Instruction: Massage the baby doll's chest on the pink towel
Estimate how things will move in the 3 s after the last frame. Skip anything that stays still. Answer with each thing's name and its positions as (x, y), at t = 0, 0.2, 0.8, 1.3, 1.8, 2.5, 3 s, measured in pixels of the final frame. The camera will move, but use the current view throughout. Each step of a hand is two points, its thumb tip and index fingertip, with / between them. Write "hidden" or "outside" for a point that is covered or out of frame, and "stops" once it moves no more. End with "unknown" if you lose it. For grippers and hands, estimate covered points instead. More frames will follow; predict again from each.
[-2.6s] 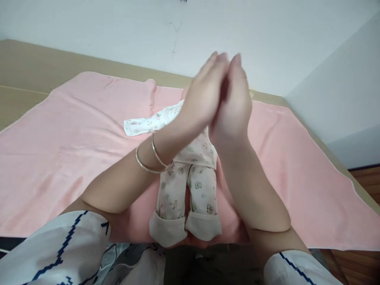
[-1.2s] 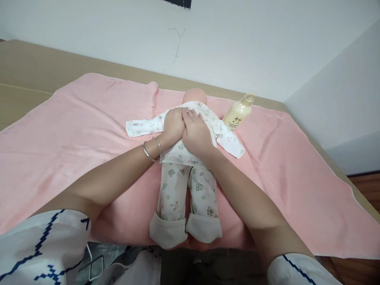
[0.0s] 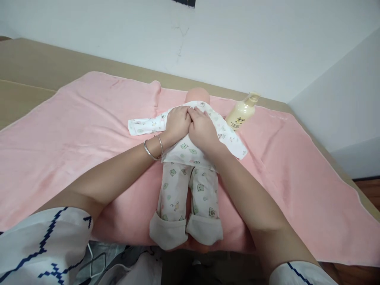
right hand: (192, 121)/(185, 109) (198, 114)/(194, 105) (199, 117)/(196, 122) (198, 116)/(200, 121) (198, 113)/(201, 111) (198, 113)/(201, 109) (195, 120)/(197, 116)

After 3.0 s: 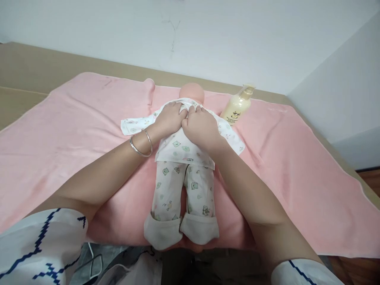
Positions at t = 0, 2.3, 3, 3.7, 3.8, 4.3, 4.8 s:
left hand: (184, 109)/(186, 114) (183, 108)/(185, 111) (185, 106)/(185, 111) (185, 107)/(185, 112) (184, 107)/(184, 111) (186, 108)/(185, 107) (185, 111)/(186, 117)
right hand: (188, 116)/(190, 112) (191, 111)/(191, 121) (192, 114)/(191, 123) (190, 115)/(191, 124) (192, 113)/(191, 123) (193, 105)/(196, 107) (193, 106)/(196, 111)

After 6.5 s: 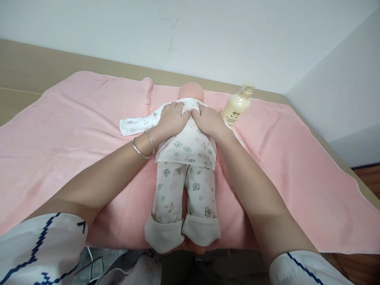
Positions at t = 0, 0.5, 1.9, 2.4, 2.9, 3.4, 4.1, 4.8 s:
left hand: (186, 109)/(186, 109) (187, 112)/(188, 118) (184, 108)/(185, 111) (187, 112)/(187, 113) (186, 109)/(186, 112) (185, 109)/(187, 116) (185, 108)/(187, 112) (184, 109)/(186, 112)
right hand: (193, 108)/(195, 114) (192, 111)/(195, 115) (191, 109)/(193, 103) (191, 108)/(193, 104) (192, 111)/(190, 115) (191, 114)/(191, 118) (192, 108)/(192, 105) (192, 108)/(192, 105)

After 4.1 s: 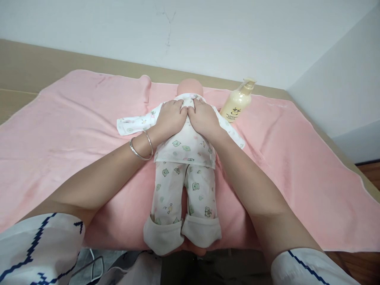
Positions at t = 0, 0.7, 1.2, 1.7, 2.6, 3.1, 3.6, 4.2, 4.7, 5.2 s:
left hand: (183, 105)/(186, 110) (183, 106)/(185, 109) (183, 106)/(185, 112) (184, 111)/(185, 118) (181, 104)/(184, 110) (183, 107)/(185, 110) (180, 105)/(184, 114) (184, 110)/(186, 116) (181, 105)/(185, 113) (181, 105)/(185, 113)
right hand: (191, 105)/(191, 102) (191, 106)/(191, 102) (189, 108)/(190, 116) (193, 102)/(194, 109) (192, 105)/(191, 109) (193, 105)/(192, 112) (188, 111)/(186, 111) (192, 105)/(192, 109) (191, 106)/(190, 108) (192, 106)/(192, 104)

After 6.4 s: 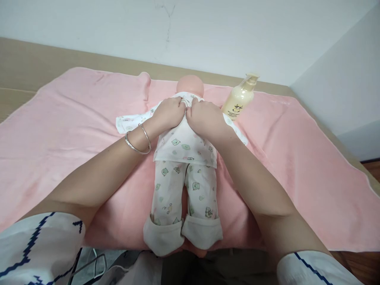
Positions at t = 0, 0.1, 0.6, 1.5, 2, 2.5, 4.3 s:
left hand: (181, 102)/(184, 111) (181, 102)/(184, 110) (182, 105)/(186, 112) (179, 98)/(187, 102) unknown
right hand: (188, 106)/(192, 109) (189, 105)/(191, 111) (191, 106)/(191, 104) (193, 99)/(190, 91) (190, 100)/(187, 93) (190, 104)/(184, 96) unknown

